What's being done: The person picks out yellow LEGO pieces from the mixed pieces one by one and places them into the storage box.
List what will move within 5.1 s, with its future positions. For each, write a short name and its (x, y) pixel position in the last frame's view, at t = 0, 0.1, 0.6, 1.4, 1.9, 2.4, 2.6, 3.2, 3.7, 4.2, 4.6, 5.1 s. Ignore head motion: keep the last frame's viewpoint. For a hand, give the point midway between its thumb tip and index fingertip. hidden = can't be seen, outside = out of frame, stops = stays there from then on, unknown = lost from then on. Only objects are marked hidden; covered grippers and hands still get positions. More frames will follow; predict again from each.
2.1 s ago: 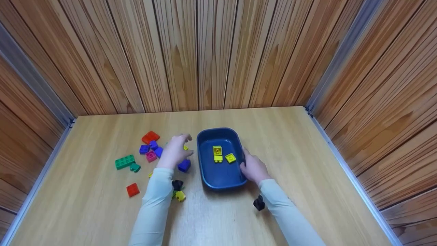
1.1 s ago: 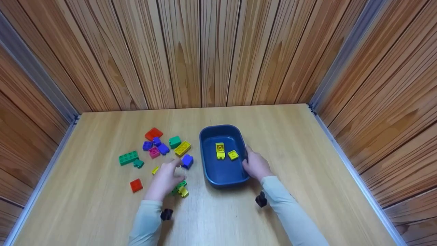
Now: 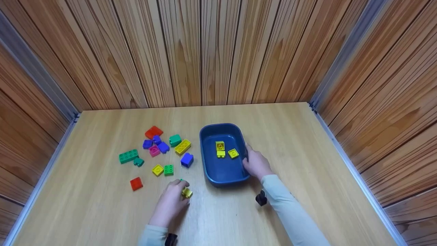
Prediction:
small yellow LEGO brick: (186, 193) (188, 194) (192, 194) (189, 192) (190, 181) (195, 170) (198, 164) (207, 156) (216, 147) (223, 141) (228, 143) (232, 146)
left hand: (193, 194) (193, 195) (200, 194) (195, 191) (197, 183) (202, 171) (205, 166) (214, 157) (222, 149) (229, 143) (234, 145) (237, 148)

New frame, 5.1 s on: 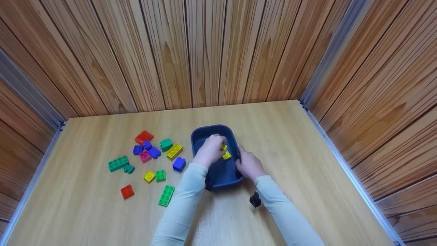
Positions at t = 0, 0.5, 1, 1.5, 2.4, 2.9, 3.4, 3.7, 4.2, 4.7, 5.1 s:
small yellow LEGO brick: (224, 148) (224, 152) (223, 160) (220, 167) stops
left hand: (229, 149) (230, 153) (228, 160) (230, 160) (227, 155) (218, 145) (209, 141) (200, 137) (186, 139) (180, 144) (180, 147)

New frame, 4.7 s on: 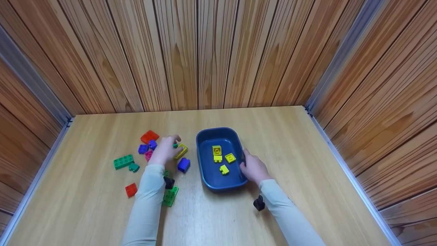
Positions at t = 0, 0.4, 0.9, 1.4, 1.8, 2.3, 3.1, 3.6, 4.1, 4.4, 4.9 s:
long yellow LEGO brick: (182, 151) (180, 149) (181, 150) (182, 151) (182, 152) (183, 151) (190, 139) (208, 135) (222, 139) (226, 142) (231, 144)
left hand: (186, 145) (186, 148) (187, 150) (185, 151) (186, 151) (184, 151) (194, 139) (212, 135) (224, 139) (229, 142) (233, 144)

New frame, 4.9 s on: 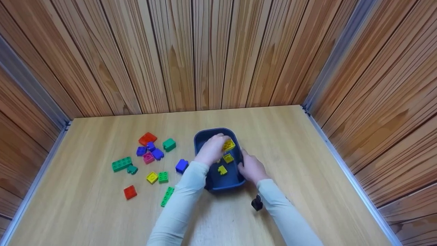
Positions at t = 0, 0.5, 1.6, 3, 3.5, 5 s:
left hand: (231, 145) (231, 143) (231, 144) (221, 144) (199, 145) (166, 178)

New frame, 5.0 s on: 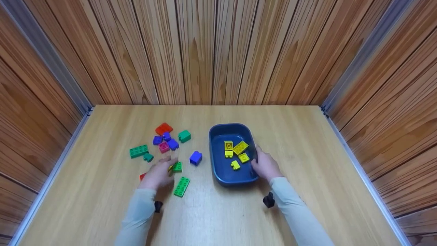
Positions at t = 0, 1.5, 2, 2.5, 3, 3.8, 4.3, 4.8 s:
square yellow LEGO brick: (170, 168) (170, 161) (181, 150) (197, 143) (216, 138) (239, 135) (237, 134) (230, 142)
left hand: (180, 168) (173, 158) (186, 151) (202, 144) (220, 138) (243, 135) (240, 133) (231, 139)

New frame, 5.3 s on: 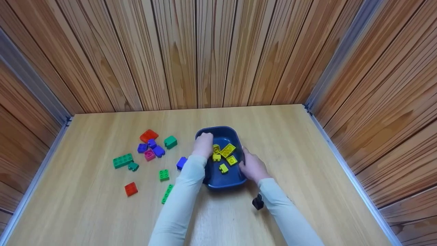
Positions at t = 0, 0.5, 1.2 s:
left hand: (215, 143) (214, 142) (213, 153)

